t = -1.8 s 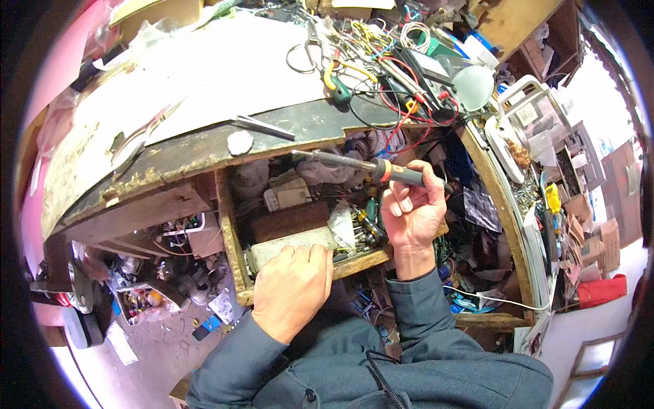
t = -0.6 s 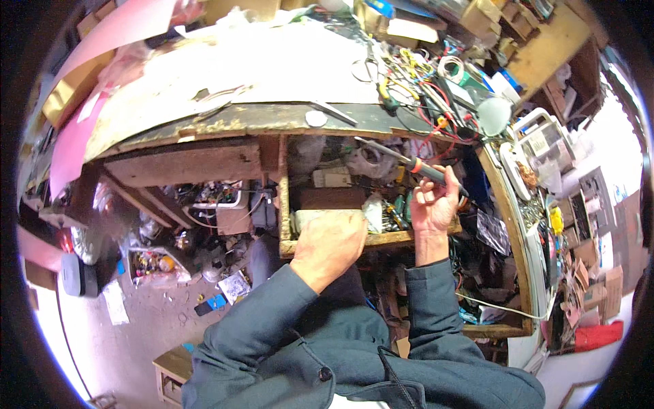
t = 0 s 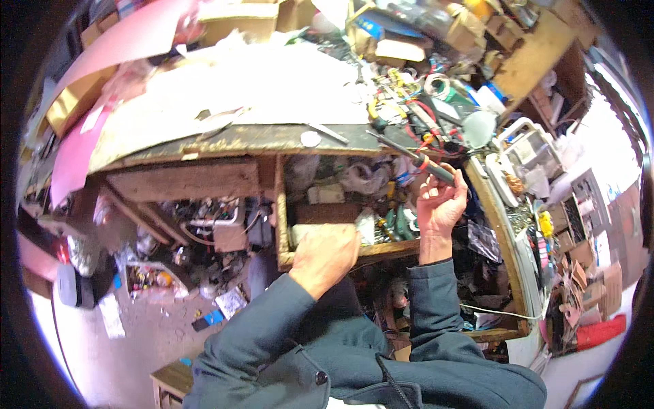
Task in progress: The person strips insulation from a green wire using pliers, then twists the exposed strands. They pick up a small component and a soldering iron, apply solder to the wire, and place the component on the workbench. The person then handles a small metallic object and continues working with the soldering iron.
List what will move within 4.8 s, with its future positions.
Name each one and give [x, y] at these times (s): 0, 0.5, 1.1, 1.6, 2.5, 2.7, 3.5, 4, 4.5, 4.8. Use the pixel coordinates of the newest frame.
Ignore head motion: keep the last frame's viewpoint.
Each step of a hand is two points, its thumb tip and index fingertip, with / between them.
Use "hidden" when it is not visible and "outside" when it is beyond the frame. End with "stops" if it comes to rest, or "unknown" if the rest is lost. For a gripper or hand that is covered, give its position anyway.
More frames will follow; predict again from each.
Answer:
soldering iron with grey and orange handle: [422, 162] [477, 76] [496, 70] [495, 69] [478, 70] [473, 67] stops
small round silvery metal piece: [311, 138] [311, 138] [311, 138] [311, 138] [311, 138] [311, 138] [311, 138] [308, 138] [331, 127] [350, 132]
right hand: [463, 171]/[446, 164] [515, 82]/[504, 88] [515, 66]/[513, 72] [507, 61]/[503, 66] [486, 59]/[485, 66] [483, 58]/[480, 64] [372, 91]/[370, 90] [317, 151]/[319, 138] [335, 125]/[336, 119] [353, 125]/[352, 120]

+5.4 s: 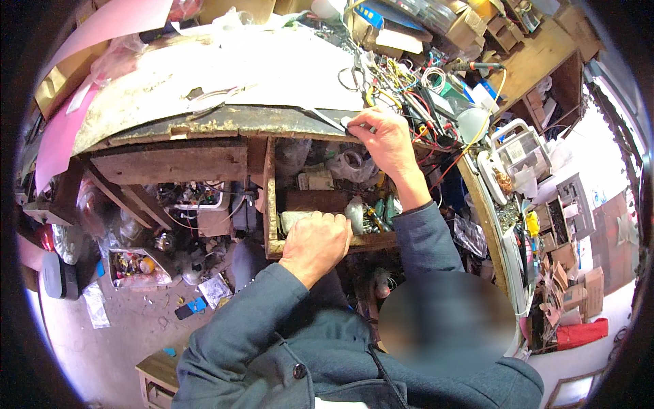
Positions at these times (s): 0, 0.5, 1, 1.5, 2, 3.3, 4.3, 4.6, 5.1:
small round silvery metal piece: [346, 122] [348, 121] [355, 123] [360, 134] [342, 159] [330, 188] stops
left hand: [349, 227]/[334, 231] [348, 227]/[333, 233] [348, 225]/[334, 233] [346, 227]/[334, 232] [347, 227]/[333, 231] [321, 188]/[325, 195] [317, 186]/[325, 198] [317, 187]/[323, 195] [320, 193]/[323, 194]
right hand: [353, 129]/[353, 121] [353, 127]/[356, 117] [360, 124]/[361, 120] [368, 133]/[363, 126] [347, 163]/[345, 148] [334, 198]/[332, 175] [336, 198]/[333, 176] stops

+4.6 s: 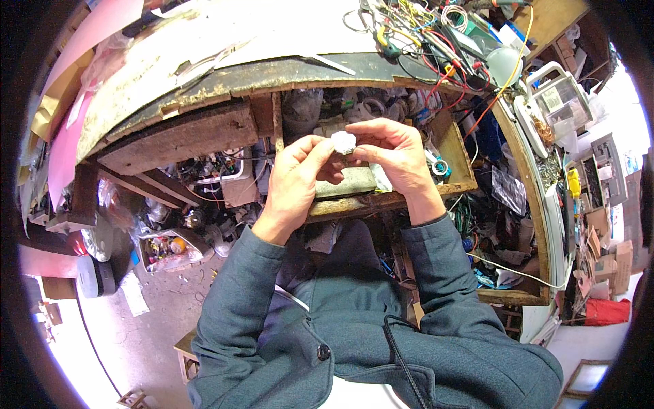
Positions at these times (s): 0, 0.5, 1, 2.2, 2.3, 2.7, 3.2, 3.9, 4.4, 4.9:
left hand: [330, 141]/[338, 150] [334, 148]/[339, 149] [337, 150]/[340, 147] [343, 160]/[339, 137] [342, 160]/[337, 133] [342, 159]/[329, 124] [338, 153]/[330, 127] [334, 145]/[340, 151] stops

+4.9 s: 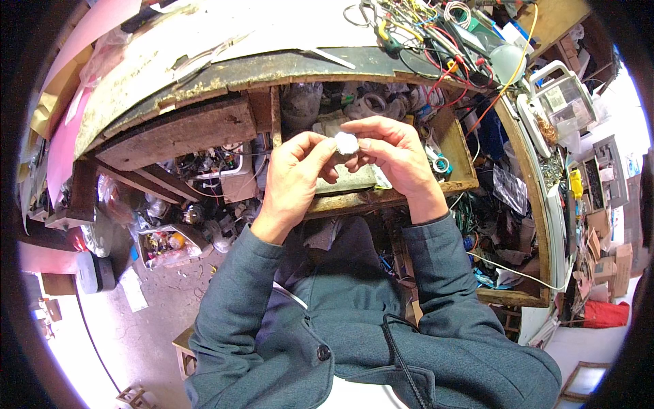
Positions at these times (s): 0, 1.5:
small round silvery metal piece: [346, 143] [333, 147]
right hand: [361, 141]/[346, 128] [334, 159]/[329, 146]

